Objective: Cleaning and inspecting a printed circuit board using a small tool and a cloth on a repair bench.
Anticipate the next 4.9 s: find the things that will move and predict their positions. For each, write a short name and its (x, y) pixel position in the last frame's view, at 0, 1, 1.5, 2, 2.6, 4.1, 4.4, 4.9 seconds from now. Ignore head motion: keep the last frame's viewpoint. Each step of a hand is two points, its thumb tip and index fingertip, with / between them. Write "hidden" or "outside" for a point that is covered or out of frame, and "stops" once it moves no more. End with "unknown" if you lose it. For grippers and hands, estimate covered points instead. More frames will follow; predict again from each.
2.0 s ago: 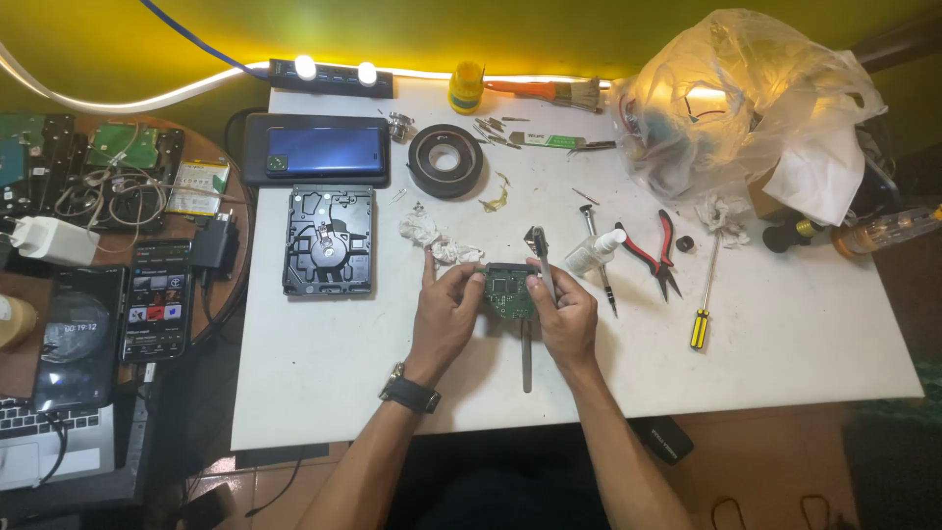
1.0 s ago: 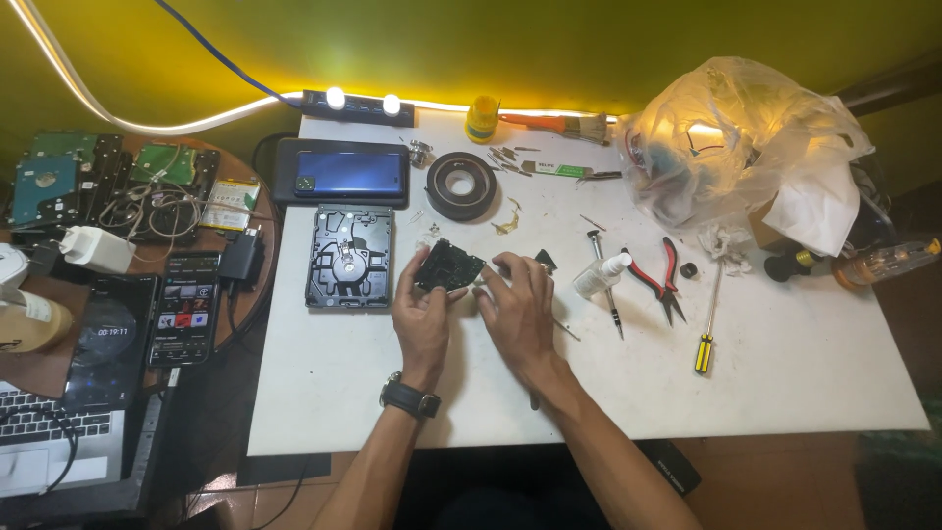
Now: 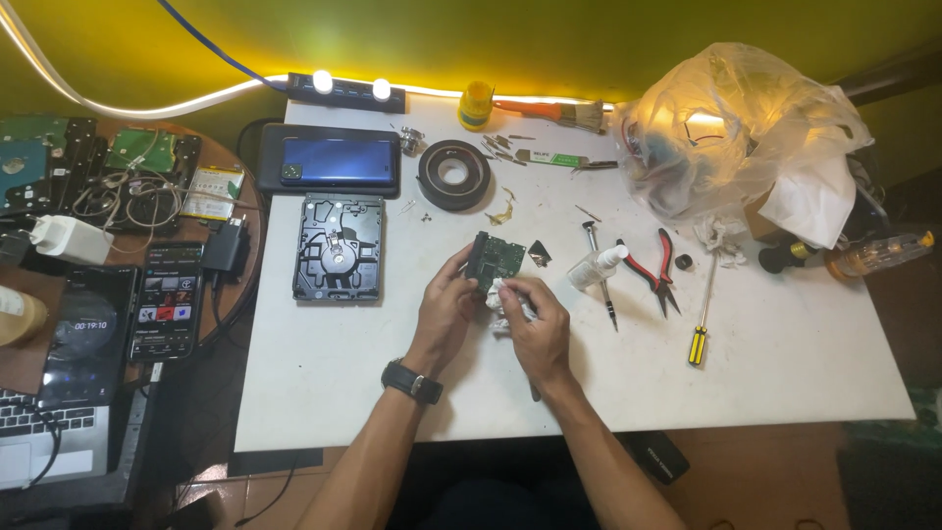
crumpled white tissue: (499, 302) (488, 302) (486, 302) (488, 301) hidden hidden hidden (524, 301)
small cleaning brush with black bristles: (528, 309) (548, 319) (548, 321) (547, 314) (544, 311) (554, 317) (553, 320) hidden
left hand: (475, 281)/(475, 246) (475, 272)/(467, 237) (472, 272)/(464, 239) (472, 276)/(464, 245) (468, 275)/(464, 244) (472, 271)/(467, 235) (473, 272)/(468, 237) (466, 265)/(462, 231)
right hand: (499, 289)/(499, 285) (492, 293)/(488, 287) (490, 299)/(484, 289) (493, 298)/(488, 290) (492, 301)/(484, 299) (501, 295)/(490, 287) (498, 296)/(489, 293) (545, 289)/(530, 284)

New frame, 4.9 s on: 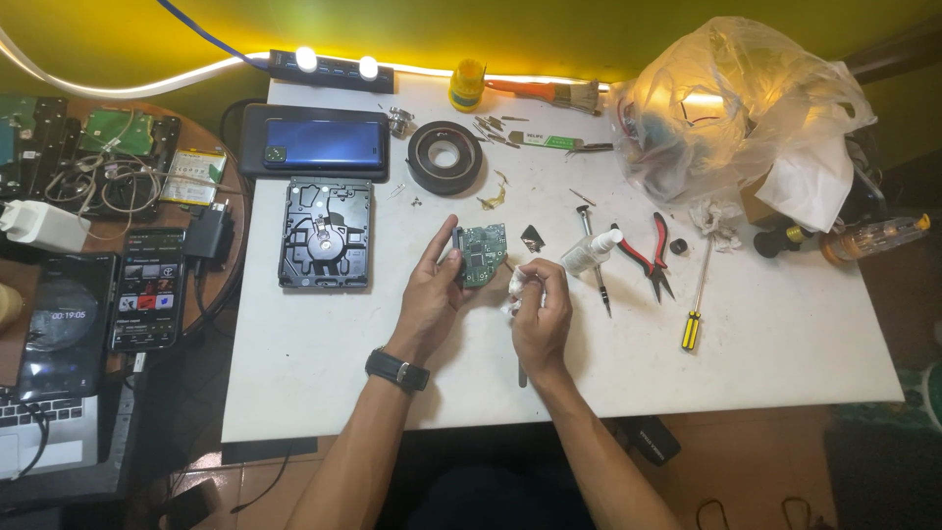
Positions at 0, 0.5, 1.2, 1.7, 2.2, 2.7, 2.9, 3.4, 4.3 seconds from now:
green printed circuit board: (480, 255) (476, 251) (470, 243) (475, 237) (523, 270) (524, 262) (521, 262) (521, 262) (526, 278)
crumpled white tissue: (517, 289) (522, 266) (514, 238) (453, 220) stops
left hand: (457, 253)/(453, 217) (458, 266)/(452, 217) (468, 270)/(445, 225) (465, 260)/(455, 232) (499, 275)/(491, 256) (489, 264)/(487, 242) (487, 263)/(487, 244) (488, 263)/(485, 240) (508, 275)/(508, 252)
right hand: (538, 277)/(523, 272) (517, 279)/(527, 242) (521, 262)/(532, 250) (482, 232)/(472, 217) (520, 280)/(542, 242) (522, 275)/(550, 233) (523, 279)/(550, 235) (524, 279)/(550, 234) (538, 266)/(548, 252)

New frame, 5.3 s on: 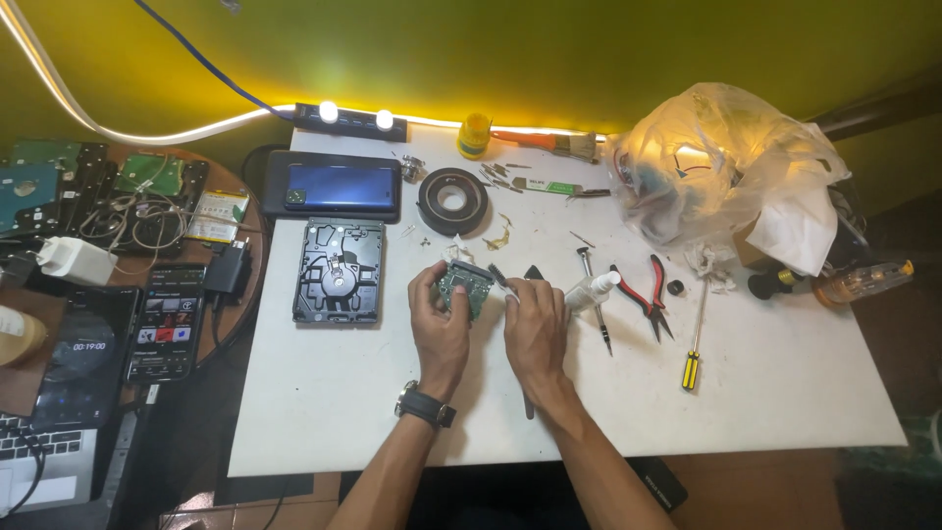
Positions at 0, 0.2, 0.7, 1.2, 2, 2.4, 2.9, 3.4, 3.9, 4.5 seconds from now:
green printed circuit board: (464, 289) (469, 287) (491, 293) (486, 297) (486, 293) (489, 294) (491, 294) (490, 293) (485, 295) (483, 295)
small cleaning brush with black bristles: (506, 287) (511, 286) (524, 289) (526, 305) (525, 309) (536, 319) (530, 301) (525, 304) (517, 301) (513, 299)
left hand: (457, 287)/(440, 264) (463, 289)/(447, 265) (489, 301)/(468, 271) (488, 304)/(471, 273) (487, 298)/(469, 267) stops
right hand: (511, 299)/(508, 284) (524, 294)/(516, 282) (530, 308)/(529, 290) (520, 315)/(512, 308) (527, 313)/(517, 306) (537, 315)/(528, 304) (538, 306)/(530, 294) (537, 306)/(526, 293) (526, 307)/(515, 302) (525, 308)/(516, 301)

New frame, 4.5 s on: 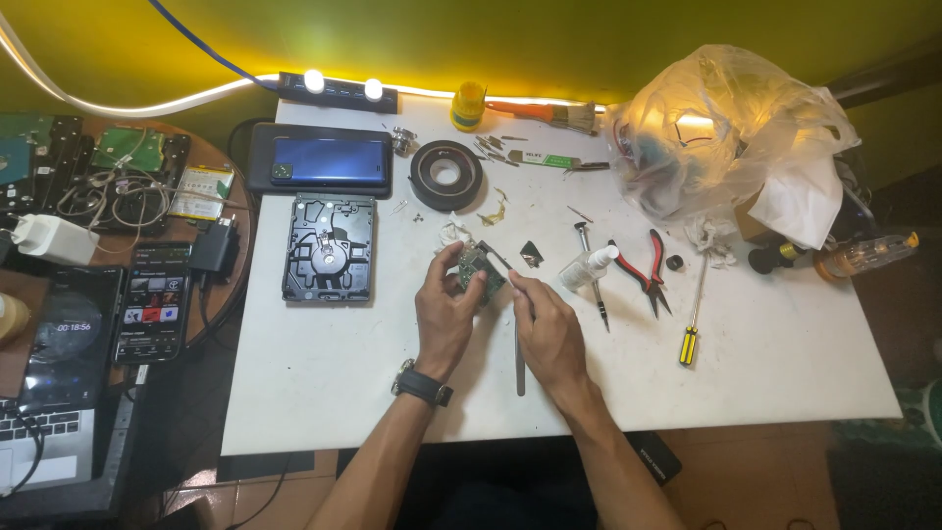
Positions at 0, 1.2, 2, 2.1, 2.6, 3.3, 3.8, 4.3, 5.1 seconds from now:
flat metal tweezers: (520, 359) (520, 315) (516, 283) (515, 284) (516, 283) (523, 286) (513, 280) (512, 281) (533, 291)
left hand: (482, 273)/(460, 244) (468, 269)/(458, 238) (476, 280)/(477, 251) (475, 280)/(477, 251) (476, 280)/(481, 249) (476, 279)/(480, 247) stops
right hand: (520, 285)/(511, 278) (530, 297)/(528, 286) (521, 288)/(512, 281) (518, 289)/(510, 280) (518, 286)/(508, 278) (521, 281)/(512, 273) (516, 283)/(509, 273) (514, 283)/(506, 275) (525, 291)/(516, 280)

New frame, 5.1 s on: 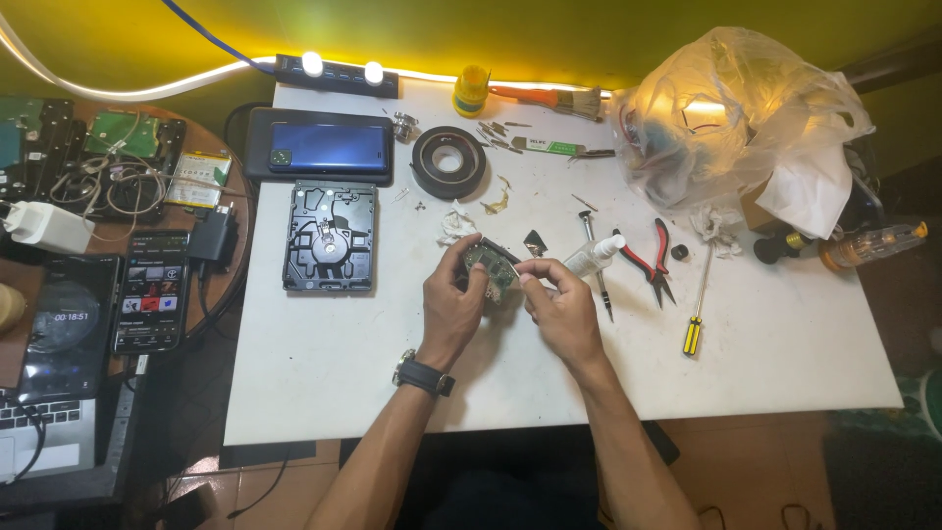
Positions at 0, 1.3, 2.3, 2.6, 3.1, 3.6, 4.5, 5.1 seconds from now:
green printed circuit board: (492, 266) (488, 261) (502, 271) (514, 285) (513, 289) (521, 294) (515, 279) (522, 277)
flat metal tweezers: (537, 281) (531, 280) (559, 338) (568, 357) stops
left hand: (474, 267)/(476, 236) (473, 263)/(467, 233) (489, 268)/(479, 239) (506, 274)/(496, 259) (501, 275)/(494, 264) (506, 281)/(498, 271) (500, 259)/(500, 243) (499, 262)/(506, 245)
right hand: (528, 281)/(520, 270) (533, 281)/(527, 257) (519, 286)/(524, 277) (529, 280)/(532, 288) (533, 280)/(525, 289) (541, 283)/(526, 286) (538, 276)/(537, 249) (541, 273)/(541, 248)

